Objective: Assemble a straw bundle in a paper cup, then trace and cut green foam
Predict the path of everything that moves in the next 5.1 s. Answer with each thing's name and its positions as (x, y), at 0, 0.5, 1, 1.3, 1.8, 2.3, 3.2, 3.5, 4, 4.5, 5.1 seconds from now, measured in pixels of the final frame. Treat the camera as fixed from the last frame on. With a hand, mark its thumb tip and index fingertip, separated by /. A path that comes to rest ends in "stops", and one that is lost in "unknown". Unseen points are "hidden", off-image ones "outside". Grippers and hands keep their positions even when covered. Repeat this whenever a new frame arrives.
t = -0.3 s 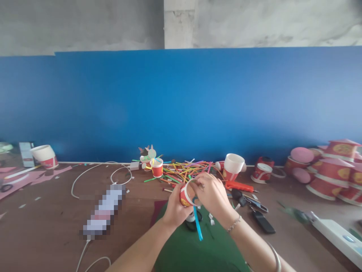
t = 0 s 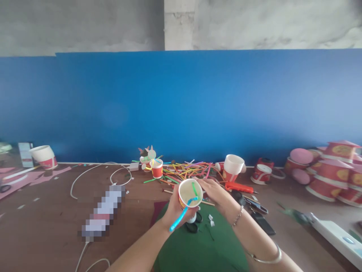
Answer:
red paper cup: (190, 196) (187, 196) (191, 197) (192, 196) (193, 197) (194, 202) (195, 206) (195, 211) (196, 214) (192, 203) (177, 187)
blue bendy straw: (181, 216) (171, 217) (172, 202) (173, 190) (174, 189) (175, 186) (175, 196) (174, 199) (174, 203) (173, 195) (160, 190)
green bendy straw: (195, 190) (193, 190) (197, 190) (199, 190) (200, 188) (201, 188) (200, 192) (199, 195) (200, 197) (201, 198) (176, 176)
left hand: (198, 207)/(190, 185) (196, 205)/(190, 185) (201, 210)/(198, 197) (199, 208)/(198, 194) (196, 205)/(196, 190) (199, 211)/(197, 195) (202, 215)/(202, 206) (203, 220)/(202, 209) (202, 217)/(202, 207) (199, 206)/(200, 197) (178, 185)/(178, 178)
right hand: (194, 177)/(194, 186) (198, 172)/(202, 181) (200, 178)/(196, 170) (196, 184)/(194, 182) (197, 177)/(197, 177) (193, 191)/(189, 191) (195, 196)/(187, 200) (192, 200)/(188, 203) (194, 202)/(186, 207) (191, 185)/(194, 191) (195, 176)/(194, 192)

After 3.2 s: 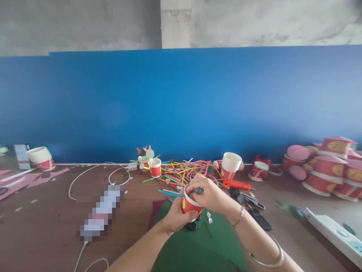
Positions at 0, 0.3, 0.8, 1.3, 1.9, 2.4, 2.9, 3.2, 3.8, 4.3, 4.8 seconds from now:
red paper cup: (193, 204) (192, 209) (194, 212) (189, 201) (176, 185) (185, 195) (192, 194) (193, 203) (189, 197) (184, 190) (184, 190)
blue bendy straw: (173, 194) (171, 198) (172, 201) (171, 194) (159, 189) (168, 187) (174, 184) (184, 188) (176, 185) (172, 186) (172, 187)
green bendy straw: (198, 190) (196, 193) (198, 195) (199, 196) (174, 175) (188, 180) (195, 180) (190, 181) (179, 181) (196, 178) (198, 178)
left hand: (199, 213)/(200, 203) (200, 218)/(200, 206) (200, 214)/(200, 205) (196, 204)/(198, 195) (176, 184)/(176, 176) (187, 193)/(190, 182) (169, 180)/(174, 173) (182, 186)/(187, 178) (184, 184)/(185, 177) (178, 184)/(180, 179) (176, 186)/(181, 183)
right hand: (193, 194)/(185, 199) (190, 198)/(186, 201) (191, 200)/(184, 205) (189, 183)/(192, 189) (193, 175)/(192, 190) (190, 175)/(186, 182) (193, 174)/(190, 182) (186, 181)/(184, 190) (183, 181)/(175, 178) (187, 204)/(180, 175) (182, 201)/(179, 193)

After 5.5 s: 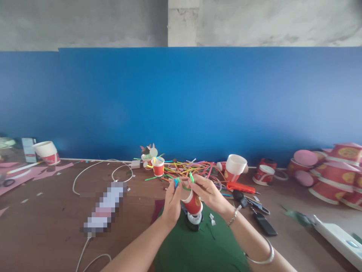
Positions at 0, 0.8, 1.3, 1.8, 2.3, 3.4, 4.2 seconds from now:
red paper cup: (192, 202) (191, 206) (189, 206) (186, 212) (186, 209) (197, 217) (211, 227)
blue bendy straw: (176, 184) (180, 183) (185, 184) (183, 181) (185, 182) (191, 187) (188, 200)
green bendy straw: (192, 179) (190, 180) (191, 185) (188, 183) (198, 186) (198, 187) (202, 188)
left hand: (183, 183)/(187, 180) (187, 182)/(190, 180) (190, 185)/(193, 184) (183, 182)/(186, 183) (184, 181)/(185, 183) (191, 190)/(195, 198) (188, 209)/(195, 210)
right hand: (191, 184)/(185, 187) (190, 185)/(198, 194) (192, 191)/(198, 199) (188, 190)/(194, 198) (196, 195)/(194, 200) (201, 198)/(197, 200) (209, 197)/(203, 201)

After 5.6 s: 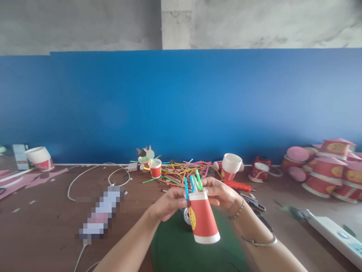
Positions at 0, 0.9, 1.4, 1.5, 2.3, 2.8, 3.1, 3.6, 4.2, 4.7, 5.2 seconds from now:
red paper cup: (203, 218) (197, 215) (184, 187) (183, 188) (181, 186) (185, 191) (190, 197) (189, 199) (188, 194) (188, 193) (183, 188)
blue bendy straw: (187, 192) (183, 184) (177, 173) (174, 174) (168, 175) (174, 178) (180, 181) (180, 180) (178, 178) (178, 178) (171, 175)
green bendy straw: (199, 181) (198, 180) (198, 177) (204, 185) (196, 172) (192, 179) (198, 187) (196, 181) (194, 180) (196, 180) (198, 177)
left hand: (187, 204)/(196, 204) (186, 194)/(194, 197) (193, 197)/(188, 181) (193, 197)/(186, 181) (189, 192)/(182, 178) (195, 206)/(188, 183) (196, 217)/(194, 192) (195, 214)/(195, 193) (198, 209)/(190, 187) (199, 209)/(191, 184) (191, 195)/(184, 179)
right hand: (203, 192)/(199, 195) (199, 190)/(196, 194) (192, 183)/(190, 182) (191, 185)/(189, 180) (192, 175)/(193, 180) (193, 182)/(197, 188) (199, 197)/(201, 200) (194, 190)/(200, 195) (193, 180)/(199, 188) (193, 175)/(202, 186) (192, 180)/(195, 181)

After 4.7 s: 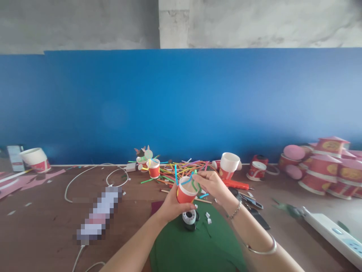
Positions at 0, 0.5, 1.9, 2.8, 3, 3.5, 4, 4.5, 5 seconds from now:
red paper cup: (187, 192) (181, 187) (180, 186) (181, 186) stops
blue bendy straw: (176, 178) (170, 175) (167, 175) (168, 176) stops
green bendy straw: (195, 179) (197, 176) (191, 171) (195, 170) (195, 171) (197, 173) stops
left hand: (197, 208)/(189, 184) (189, 195)/(183, 179) (186, 192)/(181, 178) (186, 194)/(182, 180) (188, 195)/(183, 181) stops
right hand: (192, 174)/(200, 185) (191, 179)/(193, 180) (191, 178)/(191, 179) (193, 175)/(195, 180) (194, 176)/(199, 184) (195, 171)/(199, 180) (195, 172)/(196, 176) (196, 169)/(198, 171) (198, 169)/(196, 175)

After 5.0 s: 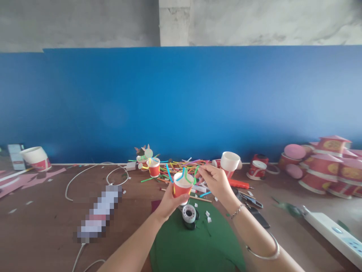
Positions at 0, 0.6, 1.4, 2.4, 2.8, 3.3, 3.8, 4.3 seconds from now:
red paper cup: (183, 187) (181, 187) (184, 193) (181, 194) (178, 199) (176, 209) (178, 210) (178, 211)
blue bendy straw: (170, 175) (168, 176) (175, 183) (170, 182) (170, 182) (175, 186) stops
green bendy straw: (196, 175) (194, 173) (198, 182) (195, 186) (184, 184) (186, 191) stops
left hand: (188, 195)/(184, 181) (187, 191)/(184, 178) (175, 186)/(179, 179) (177, 180)/(179, 178) (177, 181)/(179, 181) (184, 187)/(184, 189) (184, 186)/(184, 191) (184, 187)/(182, 191)
right hand: (198, 168)/(196, 174) (183, 183)/(182, 172) (182, 192)/(192, 173) (177, 202)/(179, 179) (186, 189)/(179, 188) (184, 200)/(187, 204) (185, 200)/(187, 202) (184, 202)/(185, 204)

